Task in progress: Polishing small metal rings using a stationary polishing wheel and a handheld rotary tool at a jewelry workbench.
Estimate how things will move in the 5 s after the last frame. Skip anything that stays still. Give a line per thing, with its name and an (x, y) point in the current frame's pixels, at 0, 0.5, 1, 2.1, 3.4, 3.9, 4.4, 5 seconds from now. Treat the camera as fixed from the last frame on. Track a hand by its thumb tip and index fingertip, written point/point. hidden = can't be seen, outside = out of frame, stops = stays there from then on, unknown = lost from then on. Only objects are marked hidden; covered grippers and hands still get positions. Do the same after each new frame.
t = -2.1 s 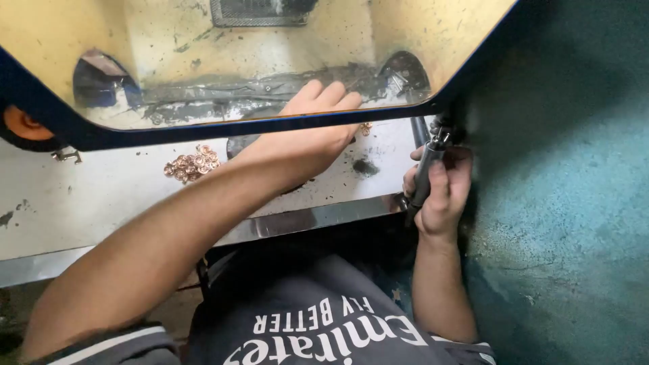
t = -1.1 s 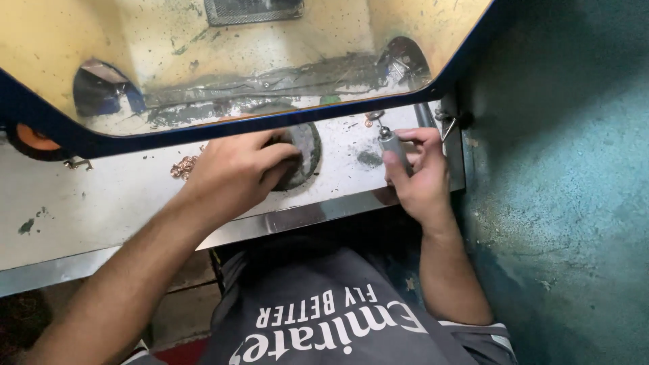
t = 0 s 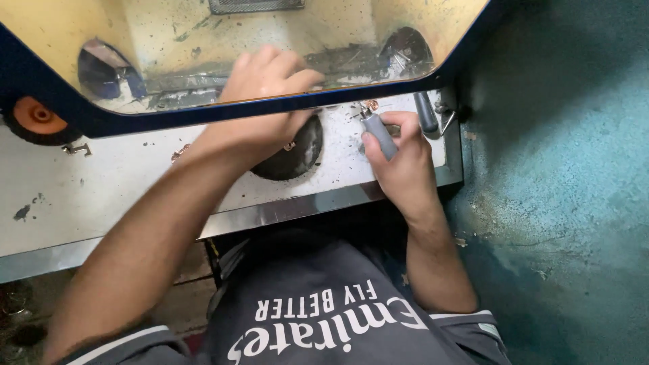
grey handheld rotary tool: (378, 134) (378, 137) (378, 136) (363, 146) (339, 157) stops
small copper-colored ring: (289, 146) (294, 142) (299, 137) (303, 134) stops
left hand: (320, 97)/(318, 81) (296, 147)/(284, 138) (295, 148)/(295, 125) (293, 125)/(287, 125) (294, 128)/(293, 116) (292, 123)/(288, 119) (292, 129)/(286, 126) (293, 125)/(287, 120)
right hand: (367, 139)/(386, 120) (367, 139)/(386, 122) (365, 138)/(386, 121) (352, 151)/(370, 132) (329, 164)/(337, 144) stops

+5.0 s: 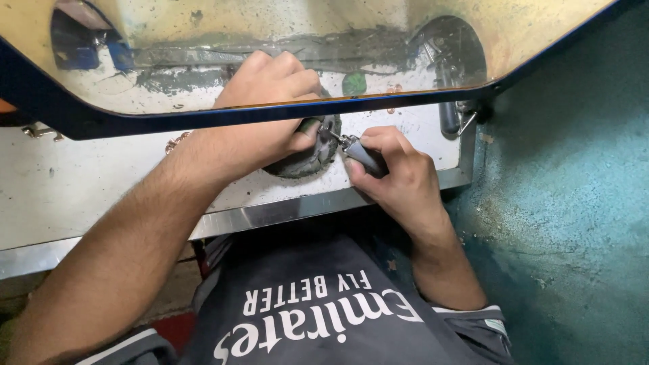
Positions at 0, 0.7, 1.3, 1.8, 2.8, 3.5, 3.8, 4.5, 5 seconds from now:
grey handheld rotary tool: (363, 155) (361, 153) (367, 156) (364, 156) (362, 155) (362, 157) (361, 156) (408, 158) (401, 153)
left hand: (312, 116)/(307, 111) (312, 116)/(307, 116) (313, 115)/(304, 110) (309, 119)/(302, 119) (311, 124)/(303, 116) (309, 119)/(297, 121) (307, 117)/(298, 113) (294, 108)/(312, 118) (299, 129)/(302, 116)
right hand: (351, 162)/(366, 140) (347, 160)/(363, 136) (352, 165)/(371, 141) (350, 165)/(366, 140) (348, 165)/(364, 138) (348, 164)/(365, 137) (347, 164)/(361, 136) (395, 161)/(418, 146) (389, 158)/(412, 143)

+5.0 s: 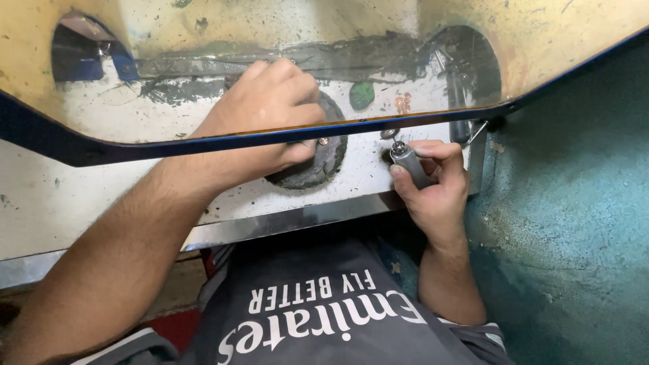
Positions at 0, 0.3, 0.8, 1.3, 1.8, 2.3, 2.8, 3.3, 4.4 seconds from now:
grey handheld rotary tool: (409, 164) (404, 164) (363, 166) (361, 167) (384, 156) (377, 152) (378, 153) (383, 164) (432, 157)
left hand: (305, 139)/(308, 126) (307, 138)/(312, 124) (309, 123)/(300, 127) (311, 131)/(301, 126) (320, 111)/(322, 124) (323, 122)/(316, 122) (319, 120)/(314, 126) stops
right hand: (396, 169)/(421, 154) (390, 168)/(414, 152) (350, 169)/(373, 150) (348, 169)/(369, 151) (369, 164)/(378, 141) (367, 159)/(373, 136) (367, 160)/(374, 138) (368, 167)/(389, 148) (426, 157)/(447, 146)

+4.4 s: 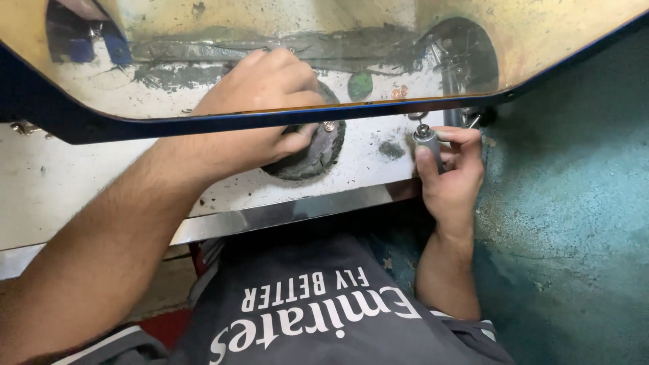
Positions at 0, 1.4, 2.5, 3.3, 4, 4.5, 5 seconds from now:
grey handheld rotary tool: (428, 148) (438, 153) (455, 165) (429, 158) (418, 117) (399, 136) (391, 131)
left hand: (316, 113)/(312, 117) (182, 179)/(206, 160) (409, 104)/(410, 115) (312, 147)/(302, 118) (312, 126)/(300, 114) (345, 158)/(350, 100) (353, 155)/(352, 95)
right hand: (423, 148)/(442, 137) (435, 146)/(453, 141) (474, 151)/(474, 140) (424, 156)/(442, 144) (390, 105)/(424, 70) (384, 133)/(411, 116) (378, 129)/(396, 115)

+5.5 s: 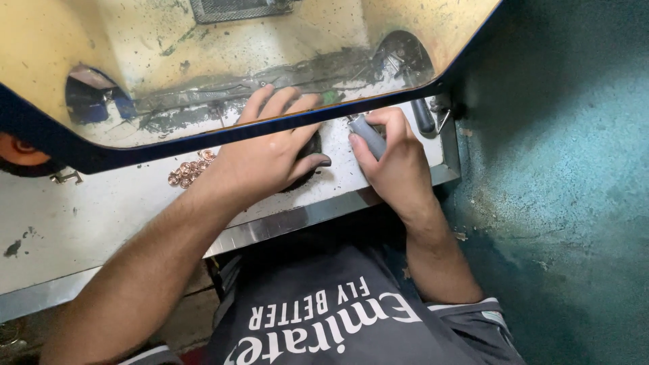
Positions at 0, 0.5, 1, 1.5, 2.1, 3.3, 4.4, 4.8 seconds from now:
grey handheld rotary tool: (369, 137) (372, 155) (353, 163) (342, 163) (344, 165) (346, 163) stops
left hand: (327, 160)/(319, 114) (290, 133)/(290, 123) (296, 134)/(290, 123) (289, 131)/(288, 129) stops
right hand: (354, 137)/(372, 120) (360, 157)/(376, 143) (343, 169)/(354, 148) (332, 169)/(343, 150) (333, 171)/(343, 154) (338, 170)/(348, 149) stops

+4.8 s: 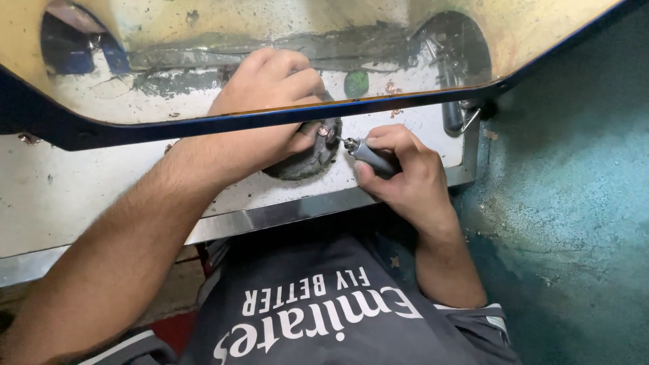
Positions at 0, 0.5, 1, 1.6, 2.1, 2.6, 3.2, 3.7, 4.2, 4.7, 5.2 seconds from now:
grey handheld rotary tool: (372, 158) (368, 157) (364, 153) (364, 154) (368, 158) (365, 156) (373, 158) (395, 154) (394, 150) (359, 159) (359, 160)
left hand: (309, 112)/(307, 110) (310, 113)/(311, 105) (307, 116)/(311, 103) (311, 114)/(311, 107) (314, 116)/(313, 103) (306, 115)/(314, 104) (315, 115)/(314, 103) (307, 120)/(315, 113) (308, 138)/(306, 114) (309, 131)/(306, 116) (310, 118)/(310, 113)
right hand: (359, 164)/(375, 143) (356, 163)/(372, 142) (352, 160)/(367, 136) (351, 159)/(367, 137) (357, 162)/(369, 143) (354, 163)/(369, 139) (358, 163)/(373, 141) (383, 155)/(404, 141) (380, 151)/(401, 135) (346, 164)/(365, 144) (346, 165)/(363, 145)

